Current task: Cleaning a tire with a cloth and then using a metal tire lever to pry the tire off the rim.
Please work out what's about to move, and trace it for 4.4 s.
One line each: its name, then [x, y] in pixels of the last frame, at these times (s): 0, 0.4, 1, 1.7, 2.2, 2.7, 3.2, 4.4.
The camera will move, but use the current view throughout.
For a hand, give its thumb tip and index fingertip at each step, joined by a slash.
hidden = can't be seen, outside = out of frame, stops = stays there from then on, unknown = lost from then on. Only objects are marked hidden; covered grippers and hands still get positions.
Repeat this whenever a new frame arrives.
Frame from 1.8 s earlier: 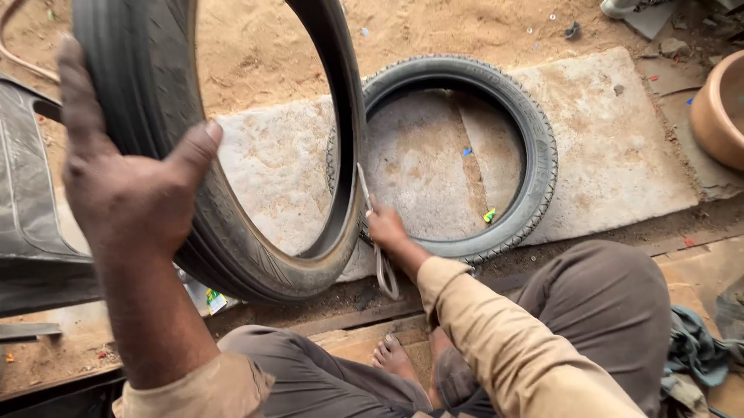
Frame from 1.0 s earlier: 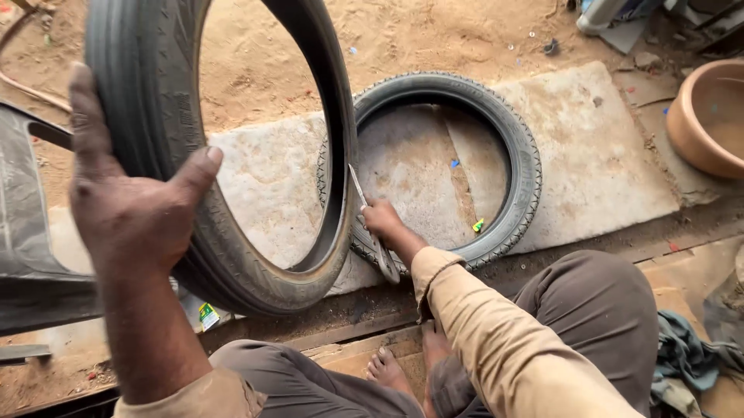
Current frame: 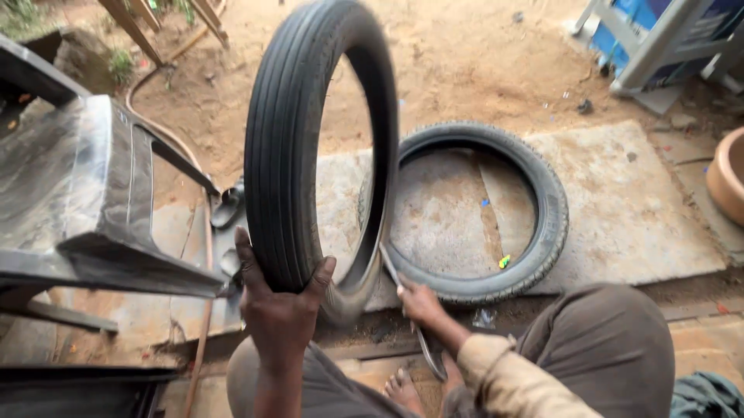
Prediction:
worn ribbed black tire: [323, 160] [310, 162] [319, 158] [309, 148] [316, 145] [314, 141] [303, 138] [306, 130]
metal tire tool with loop handle: [412, 309] [415, 325] [403, 279] [413, 316] [411, 286] [414, 258] [408, 287] [409, 280]
left hand: [330, 261]/[230, 228] [314, 193]/[222, 161] [328, 197]/[238, 148] [293, 184]/[216, 151] [306, 166]/[231, 114] [297, 159]/[228, 104] [275, 156]/[228, 98] [278, 136]/[237, 78]
right hand: [399, 290]/[398, 273] [399, 302]/[396, 286] [395, 268]/[396, 257] [406, 286]/[406, 286] [404, 270]/[404, 262] [405, 245]/[404, 244] [398, 267]/[400, 258] [402, 252]/[405, 240]

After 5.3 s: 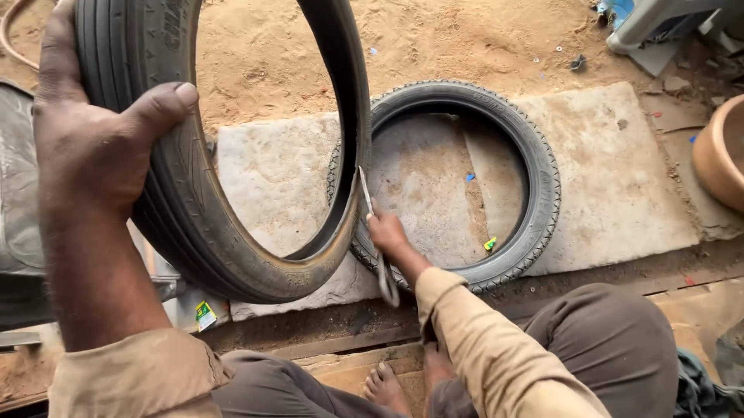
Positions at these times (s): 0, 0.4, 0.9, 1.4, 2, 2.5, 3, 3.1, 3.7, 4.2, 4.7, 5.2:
worn ribbed black tire: [227, 110] [222, 102] [219, 114] [217, 119] [227, 142] [224, 132] [222, 124] [219, 124] [242, 124] [264, 158] [250, 182] [236, 172]
metal tire tool with loop handle: [378, 237] [383, 225] [378, 243] [380, 297] [371, 309] [383, 251] [381, 236] [378, 247] [382, 295] [389, 289] [400, 326] [393, 280]
left hand: [185, 113]/[79, 11] [182, 108]/[66, 11] [179, 108]/[56, 4] [184, 125]/[60, 27] [197, 173]/[61, 90] [207, 176]/[76, 94] [207, 157]/[74, 72] [205, 154]/[72, 70] [236, 152]/[101, 49] [267, 237]/[109, 150] [189, 102]/[37, 22] [178, 67]/[98, 7]
right hand: [369, 223]/[371, 205] [373, 209]/[375, 207] [364, 225]/[364, 209] [366, 270]/[368, 248] [355, 267]/[357, 246] [371, 234]/[373, 217] [369, 222]/[371, 202] [368, 229]/[368, 216] [365, 259]/[367, 235] [373, 267]/[374, 244] [387, 295]/[388, 272] [380, 263]/[382, 248]

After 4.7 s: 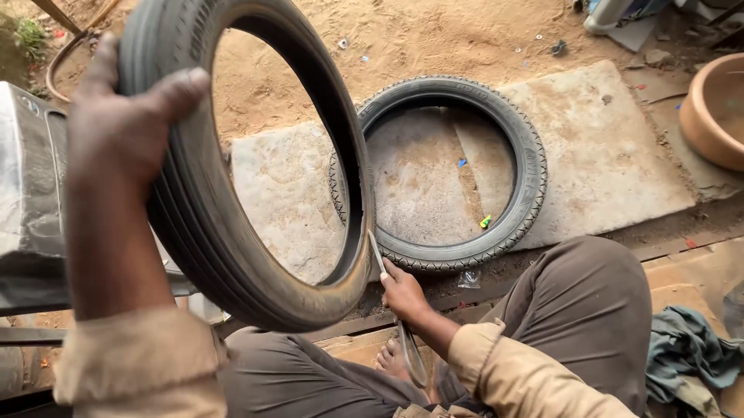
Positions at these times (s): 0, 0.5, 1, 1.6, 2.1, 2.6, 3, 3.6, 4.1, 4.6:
worn ribbed black tire: [246, 153] [236, 148] [237, 142] [235, 151] [235, 145] [231, 140] [232, 143] [240, 144] [248, 157] [247, 149]
metal tire tool with loop handle: [396, 305] [390, 268] [389, 269] [393, 287] [382, 275] [390, 257] [392, 267] [389, 258] [394, 268] [405, 293]
left hand: [198, 87]/[97, 43] [190, 66]/[135, 31] [193, 59]/[176, 54] [188, 74]/[169, 56] [187, 76]/[158, 48] [180, 76]/[166, 62] [185, 74]/[168, 63] [206, 70]/[185, 67] [216, 83]/[166, 49] [271, 202]/[101, 142]
right hand: [382, 276]/[383, 258] [377, 251]/[378, 240] [379, 250]/[380, 237] [377, 254]/[378, 242] [371, 252]/[372, 238] [379, 240]/[381, 230] [379, 249]/[378, 248] [399, 253]/[404, 258] [392, 258]/[398, 269] [391, 269]/[390, 257]

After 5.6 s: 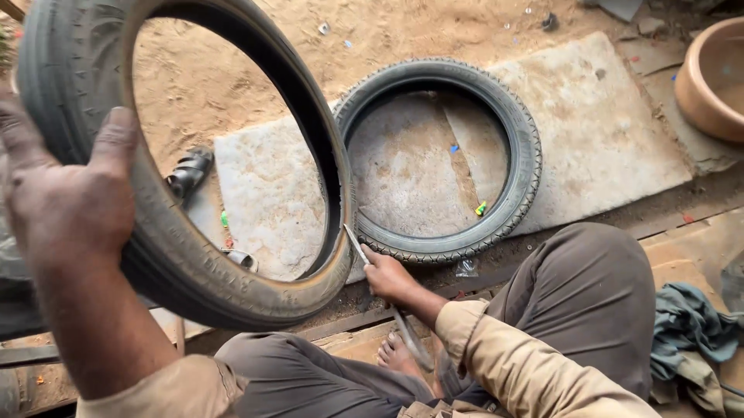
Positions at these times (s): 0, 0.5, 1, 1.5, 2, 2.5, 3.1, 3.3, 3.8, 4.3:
worn ribbed black tire: [188, 145] [193, 135] [203, 141] [194, 135] [194, 133] [197, 136] [192, 135] [196, 137] [197, 128] [199, 130]
metal tire tool with loop handle: [387, 295] [388, 274] [382, 259] [371, 259] [378, 273] [365, 266] [372, 276] [376, 254] [374, 249] [378, 266]
left hand: [139, 132]/outside [134, 140]/[36, 106] [149, 134]/[84, 128] [137, 99]/[126, 120] [129, 106]/[126, 112] [131, 117]/[120, 130] [128, 115]/[125, 129] [133, 117]/[114, 128] [133, 83]/[137, 113] [127, 73]/[134, 101]
right hand: [368, 268]/[363, 244] [369, 248]/[369, 233] [364, 236]/[366, 218] [357, 234]/[361, 222] [362, 240]/[364, 221] [349, 236]/[351, 222] [359, 235]/[362, 215] [361, 226]/[364, 207] [359, 222]/[363, 201] [361, 230]/[364, 210]

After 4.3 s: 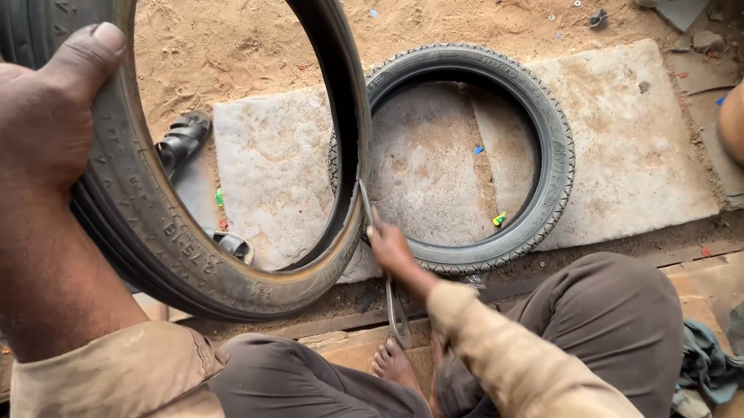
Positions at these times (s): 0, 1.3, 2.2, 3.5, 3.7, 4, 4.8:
worn ribbed black tire: [198, 114] [209, 118] [232, 168] [234, 155] [222, 152] [225, 146] [233, 141]
metal tire tool with loop handle: [385, 262] [392, 244] [402, 293] [392, 304] [399, 313] [396, 277] [396, 289]
left hand: [100, 32]/[111, 69] [128, 85]/outside [260, 321]/[64, 309] [201, 174]/[17, 122] [201, 173]/[19, 109] [201, 180]/[37, 114] [197, 153]/[40, 66]
right hand: [370, 223]/[374, 200] [377, 202]/[379, 187] [379, 270]/[377, 245] [374, 266]/[374, 247] [383, 272]/[382, 251] [383, 250]/[382, 229] [385, 253]/[384, 236]

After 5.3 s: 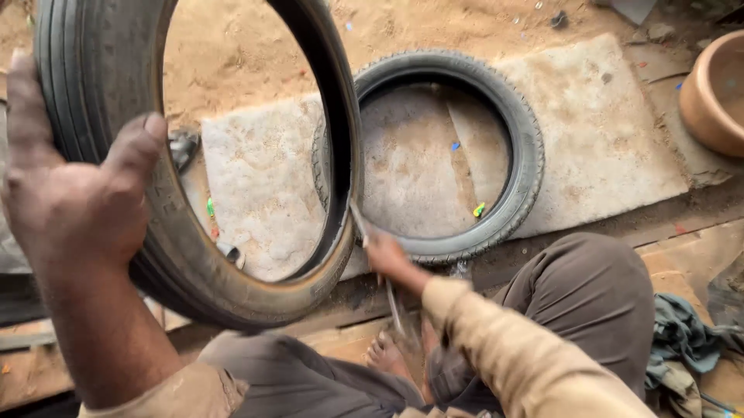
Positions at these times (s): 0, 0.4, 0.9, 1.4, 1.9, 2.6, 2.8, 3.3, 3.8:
worn ribbed black tire: [203, 128] [196, 116] [189, 118] [189, 123] [205, 123] [198, 119] [202, 114] [204, 132] [208, 135]
metal tire tool with loop handle: [382, 275] [378, 245] [377, 262] [374, 273] [382, 254] [371, 251] [383, 267] [380, 241] [395, 276]
left hand: [159, 133]/[21, 75] [131, 143]/[23, 84] [132, 132]/[13, 58] [136, 130]/outside [159, 120]/[11, 43] [155, 116]/[10, 35] [153, 121]/[8, 39] [166, 122]/[4, 61] [196, 151]/outside
right hand: [366, 238]/[367, 223] [365, 219]/[367, 207] [362, 224]/[363, 210] [354, 238]/[354, 215] [367, 230]/[368, 211] [360, 223]/[358, 218] [368, 223]/[366, 216] [365, 216]/[366, 198] [373, 249]/[373, 226]

